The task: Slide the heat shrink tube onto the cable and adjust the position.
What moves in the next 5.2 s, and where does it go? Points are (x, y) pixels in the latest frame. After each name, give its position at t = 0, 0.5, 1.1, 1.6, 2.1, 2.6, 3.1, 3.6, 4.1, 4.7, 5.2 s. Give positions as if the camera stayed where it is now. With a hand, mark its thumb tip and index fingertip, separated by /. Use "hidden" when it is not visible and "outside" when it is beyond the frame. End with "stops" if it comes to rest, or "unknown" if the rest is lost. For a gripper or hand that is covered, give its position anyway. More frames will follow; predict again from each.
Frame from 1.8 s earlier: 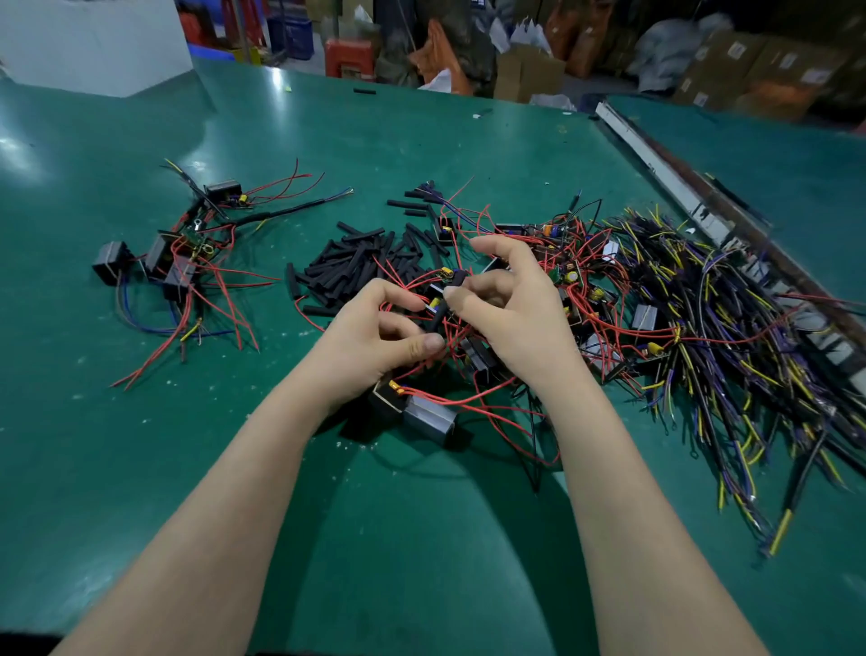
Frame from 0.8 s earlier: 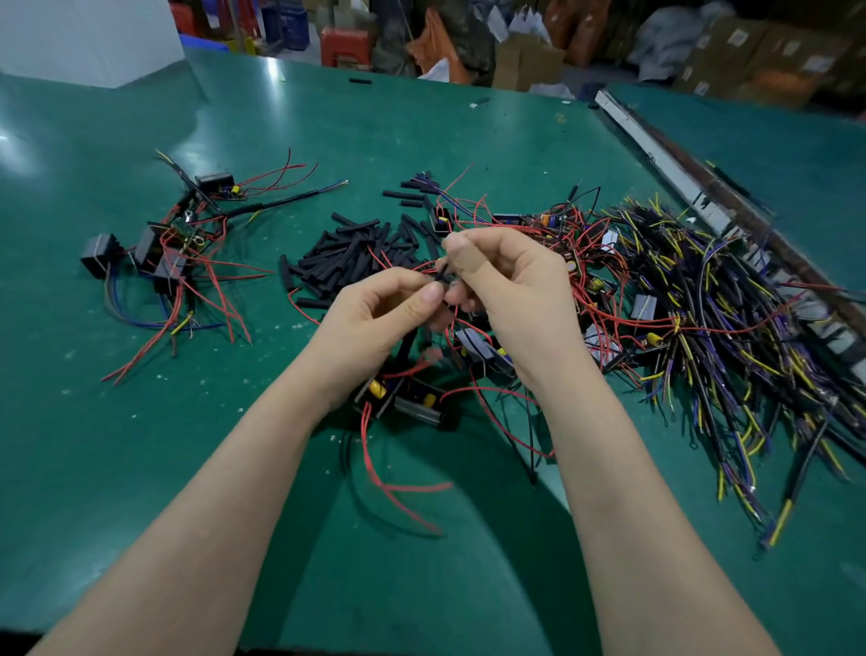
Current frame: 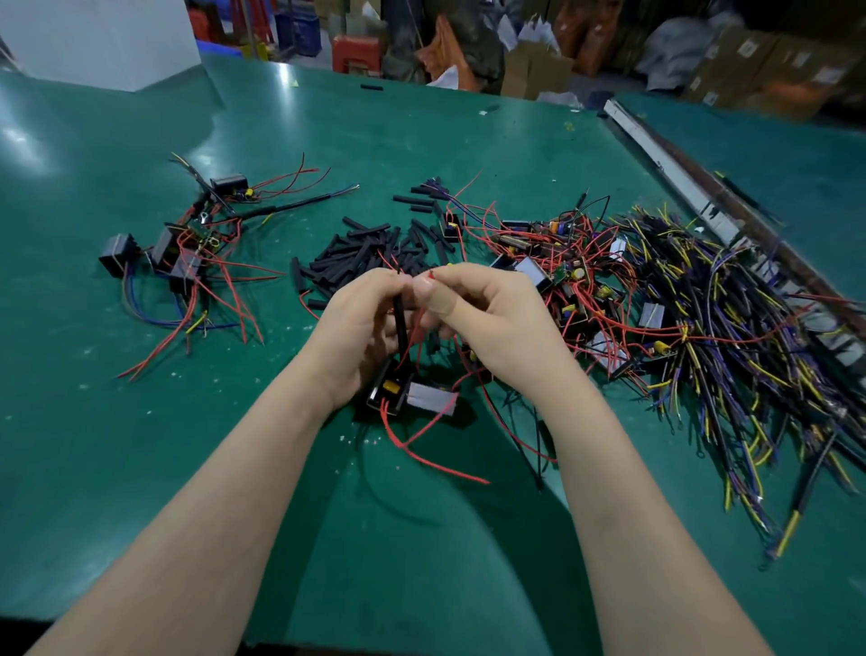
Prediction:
circuit module with silver heat sink and red wires: (409, 394) (418, 395) (391, 395) (377, 370) (381, 374) (399, 388) (401, 391) (401, 389) (400, 389) (401, 391) (408, 402)
black heat shrink tube: (401, 325) (395, 337) (369, 299) (331, 286) (338, 289) (368, 301) (372, 302) (372, 300) (373, 302) (376, 304) (391, 301)
black heat shrink tube: hidden hidden hidden hidden (471, 286) (516, 254) (511, 267) (505, 265) (507, 263) (477, 277) (449, 298)
left hand: (410, 281)/(419, 289) (432, 288)/(446, 286) (434, 306)/(441, 313) (394, 270)/(395, 279) (401, 275)/(398, 290) (432, 296)/(434, 303) (435, 300)/(437, 306) (436, 299)/(437, 305) (436, 299)/(435, 305) (440, 303)/(436, 311) (417, 275)/(444, 301)
right hand: (419, 282)/(409, 295) (448, 263)/(449, 255) (464, 266)/(477, 260) (425, 333)/(446, 324) (489, 284)/(485, 293) (553, 250)/(551, 241) (551, 256)/(547, 248) (544, 257)/(540, 250) (549, 251)/(543, 246) (512, 259)/(507, 253) (471, 272)/(480, 252)

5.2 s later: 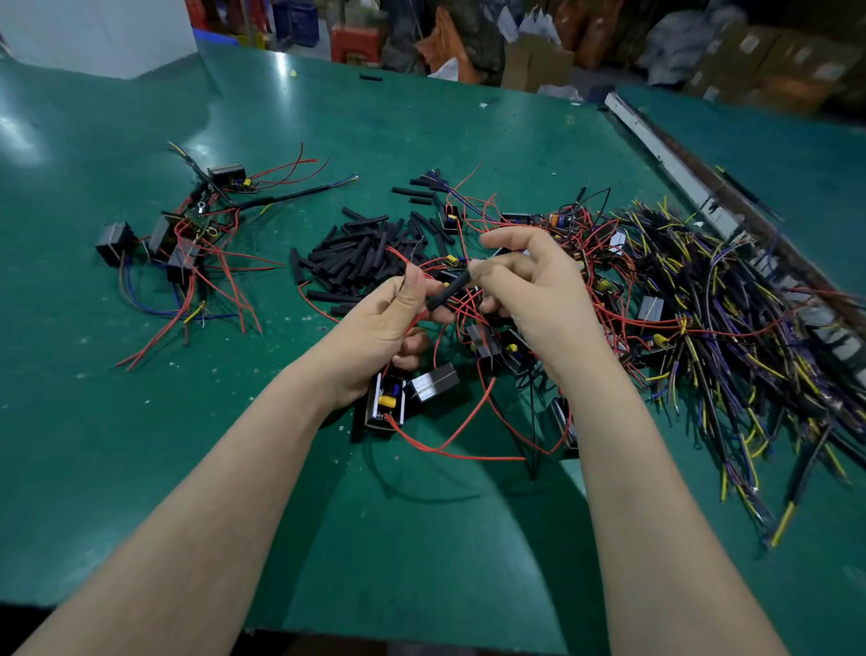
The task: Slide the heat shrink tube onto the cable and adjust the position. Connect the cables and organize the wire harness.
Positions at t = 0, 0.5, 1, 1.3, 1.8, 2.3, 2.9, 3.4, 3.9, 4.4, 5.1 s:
circuit module with silver heat sink and red wires: (407, 394) (409, 396) (430, 368) (418, 351) (445, 366) (548, 422) (521, 432) (474, 428) (468, 444) (460, 438) (461, 429)
black heat shrink tube: (391, 292) (406, 289) (421, 287) hidden hidden hidden hidden hidden hidden hidden hidden
black heat shrink tube: (449, 289) (429, 304) (452, 296) (450, 287) (447, 269) (540, 345) (526, 336) (500, 327) (497, 354) (495, 364) (468, 361)
black-sleeved cable with yellow and purple wires: (804, 468) (804, 468) (804, 468) (804, 468) (804, 468) (804, 468) (816, 505) (800, 332) (580, 361) (565, 367) hidden
left hand: (418, 265)/(444, 293) (429, 267)/(450, 301) (445, 281)/(452, 317) (414, 255)/(430, 292) (434, 264)/(446, 302) (541, 308)/(553, 347) (519, 322)/(522, 360) (497, 315)/(493, 358) (493, 322)/(526, 372) (505, 324)/(536, 352) (525, 304)/(533, 306)
right hand: (472, 263)/(481, 243) (444, 279)/(446, 283) (496, 237)/(492, 251) (500, 230)/(481, 240) (485, 257)/(479, 255) (708, 311)/(694, 307) (800, 438)/(838, 419) (739, 312)/(726, 293) (540, 304)/(523, 318) (543, 319)/(545, 315) (530, 320)/(532, 312)

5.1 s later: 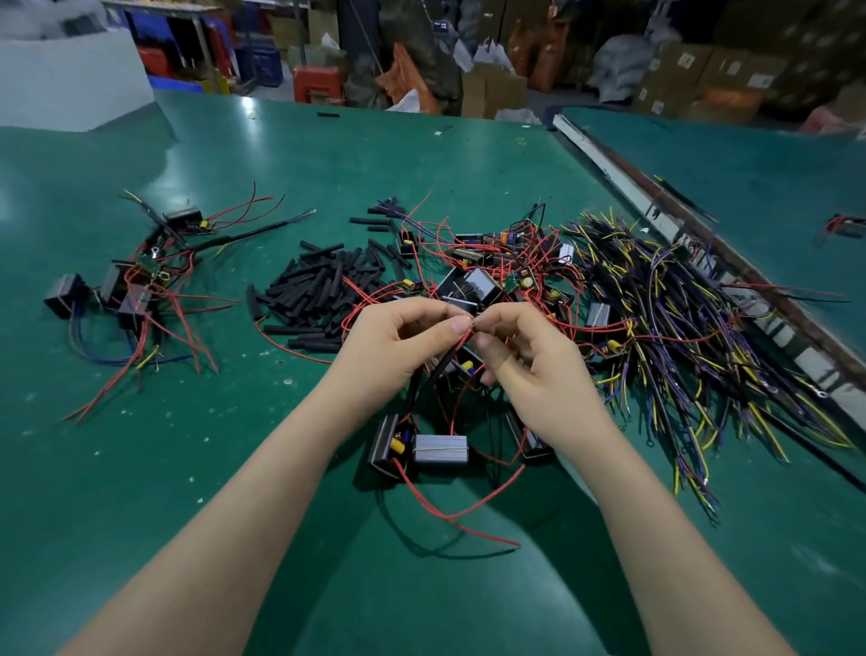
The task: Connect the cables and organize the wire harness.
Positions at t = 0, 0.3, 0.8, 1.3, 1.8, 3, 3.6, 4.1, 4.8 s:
circuit module with silver heat sink and red wires: (415, 448) (417, 448) (419, 440) (422, 439) (422, 438) (414, 437) (404, 447) (386, 449) (387, 450)
black-sleeved cable with yellow and purple wires: hidden hidden hidden hidden hidden (589, 417) (594, 386) (585, 349) (599, 360)
left hand: (467, 321)/(475, 321) (466, 324)/(470, 331) (464, 320)/(434, 277) (474, 336)/(470, 336) (476, 333)/(485, 315) (454, 322)/(455, 320) (448, 334)/(440, 337) (455, 344)/(449, 344) (454, 345)/(449, 346)
right hand: (475, 334)/(473, 328) (476, 331)/(476, 334) (480, 328)/(484, 331) (488, 331)/(480, 329) (485, 330)/(481, 329) (474, 335)/(472, 334) (478, 343)/(471, 344) (500, 370)/(482, 349) (479, 345)/(470, 344)

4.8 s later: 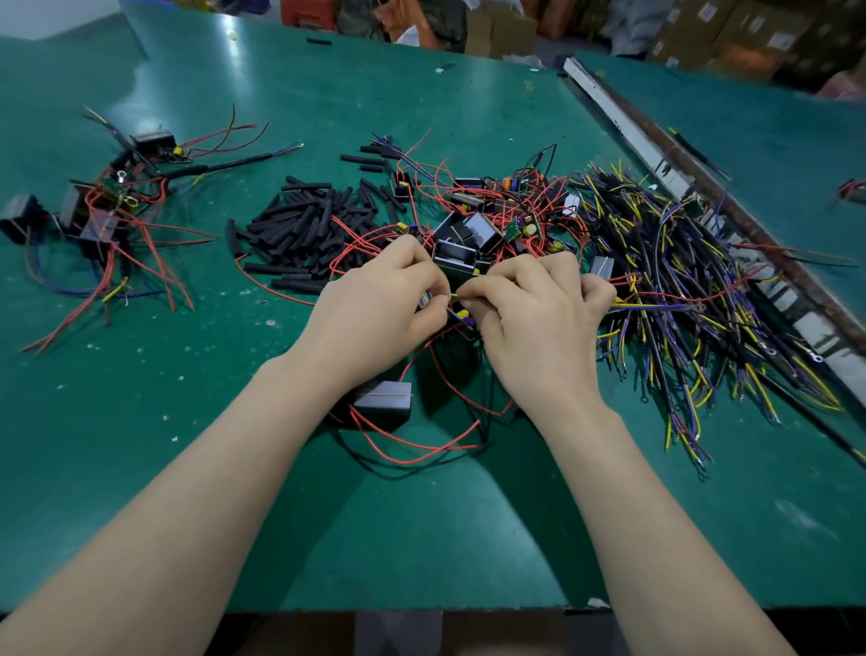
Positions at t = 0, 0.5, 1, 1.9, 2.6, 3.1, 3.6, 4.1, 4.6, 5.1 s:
circuit module with silver heat sink and red wires: (375, 396) (366, 390) (386, 383) (404, 378) (379, 390) (387, 395) (384, 393) (380, 383) (376, 372) (384, 374)
black-sleeved cable with yellow and purple wires: (606, 306) (584, 282) (580, 276) (595, 323) (570, 262) (551, 215) (463, 227) (506, 217) (527, 204) (582, 226)
left hand: (449, 290)/(444, 292) (451, 280)/(457, 290) (451, 263)/(457, 267) (454, 279)/(444, 278) (439, 275)/(434, 276) (451, 280)/(444, 276) (454, 297)/(450, 288) (459, 307)/(463, 306) (461, 290)/(466, 292) (466, 279)/(478, 286)
right hand: (476, 292)/(466, 291) (460, 290)/(451, 279) (469, 265)/(463, 295) (463, 300)/(469, 311) (488, 257)/(492, 294) (476, 270)/(477, 293) (475, 296)/(475, 288) (476, 303)/(495, 301) (481, 275)/(478, 273) (479, 287)/(499, 274)

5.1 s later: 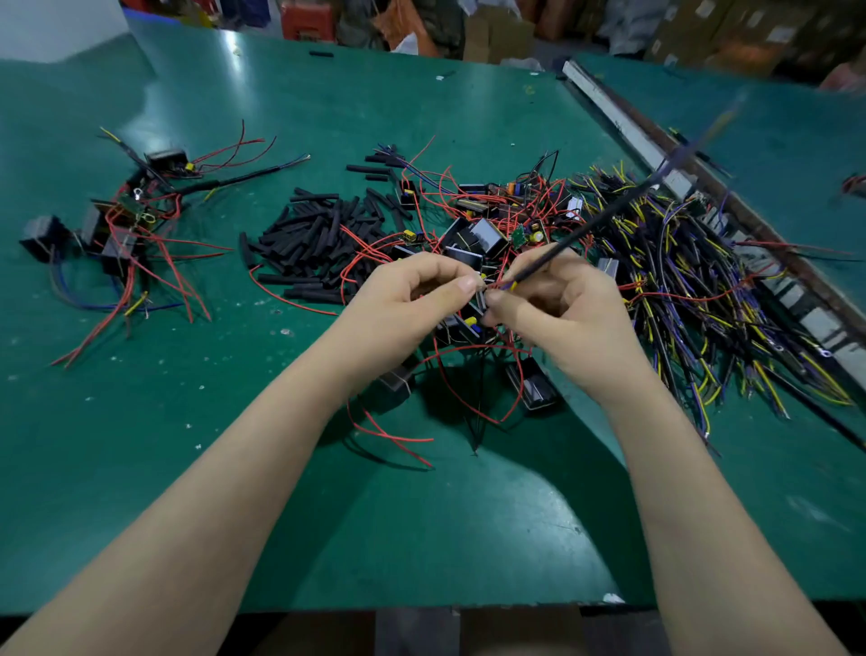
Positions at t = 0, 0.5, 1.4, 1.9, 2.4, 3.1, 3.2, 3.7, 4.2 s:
circuit module with silver heat sink and red wires: (395, 379) (388, 387) (390, 395) (391, 400) (379, 404) (384, 422) (386, 414) (389, 400) (404, 400)
black-sleeved cable with yellow and purple wires: (585, 230) (599, 292) (595, 271) (602, 266) (609, 257) (592, 251) (591, 257) (596, 255) (576, 259)
left hand: (473, 284)/(485, 290) (472, 294)/(483, 306) (470, 293)/(477, 292) (492, 290)/(493, 298) (488, 306)/(478, 311) (470, 300)/(455, 306) (473, 297)/(463, 309) (480, 290)/(488, 297) (483, 299)/(477, 302)
right hand: (486, 292)/(505, 279) (478, 311)/(493, 321) (490, 282)/(497, 322) (499, 276)/(496, 321) (493, 278)/(498, 299) (484, 279)/(487, 312) (481, 274)/(489, 306) (488, 274)/(498, 309) (489, 290)/(505, 329)

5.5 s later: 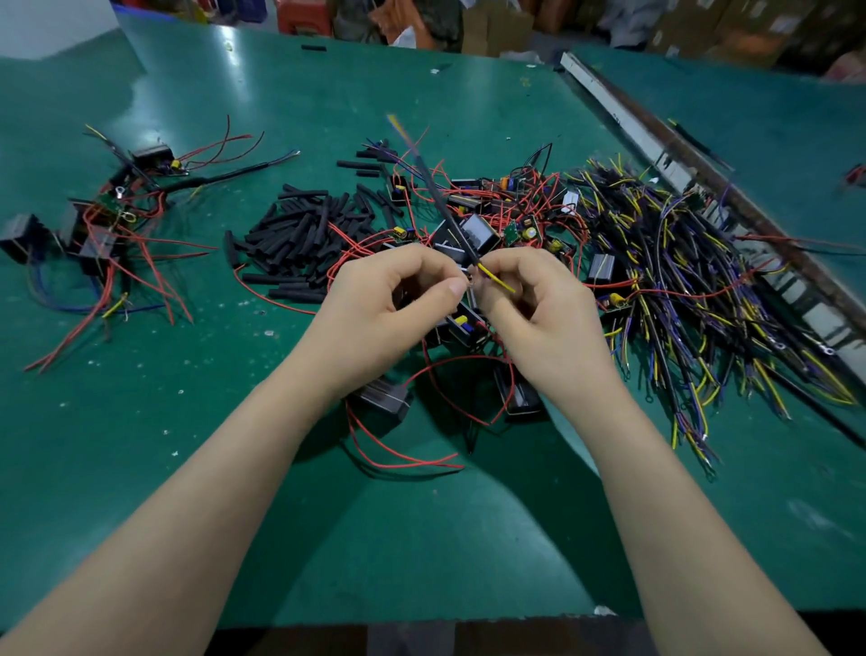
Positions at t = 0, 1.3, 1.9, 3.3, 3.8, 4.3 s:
circuit module with silver heat sink and red wires: (382, 396) (395, 385) (386, 394) (373, 399) (378, 399) (371, 408)
black-sleeved cable with yellow and purple wires: (444, 210) (616, 256) (603, 251) (598, 251) (595, 249) (598, 267)
left hand: (462, 284)/(466, 288) (457, 281)/(475, 277) (457, 271)/(465, 283) (460, 261)/(481, 266) (451, 256)/(463, 267) (462, 286)/(486, 260)
right hand: (479, 282)/(469, 273) (490, 259)/(516, 265) (473, 260)/(494, 260) (467, 278)/(495, 274) (470, 274)/(496, 271) (463, 285)/(500, 282)

